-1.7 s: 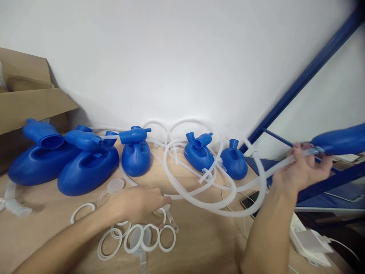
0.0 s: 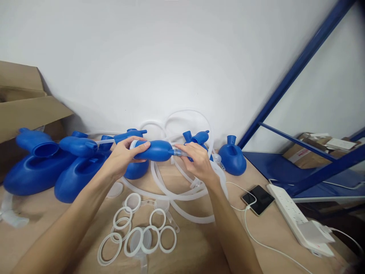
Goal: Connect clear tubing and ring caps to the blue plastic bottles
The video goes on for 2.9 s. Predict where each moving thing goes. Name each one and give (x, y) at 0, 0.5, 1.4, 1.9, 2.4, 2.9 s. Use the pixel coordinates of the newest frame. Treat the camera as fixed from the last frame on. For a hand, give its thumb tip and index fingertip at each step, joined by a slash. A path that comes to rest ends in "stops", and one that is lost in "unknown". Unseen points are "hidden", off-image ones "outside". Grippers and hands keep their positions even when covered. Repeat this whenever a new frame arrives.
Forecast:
right hand: (182, 152)/(171, 145) (176, 157)/(172, 148) (178, 163)/(178, 154) (180, 160)/(180, 152) (179, 159)/(178, 149) (176, 161)/(175, 151)

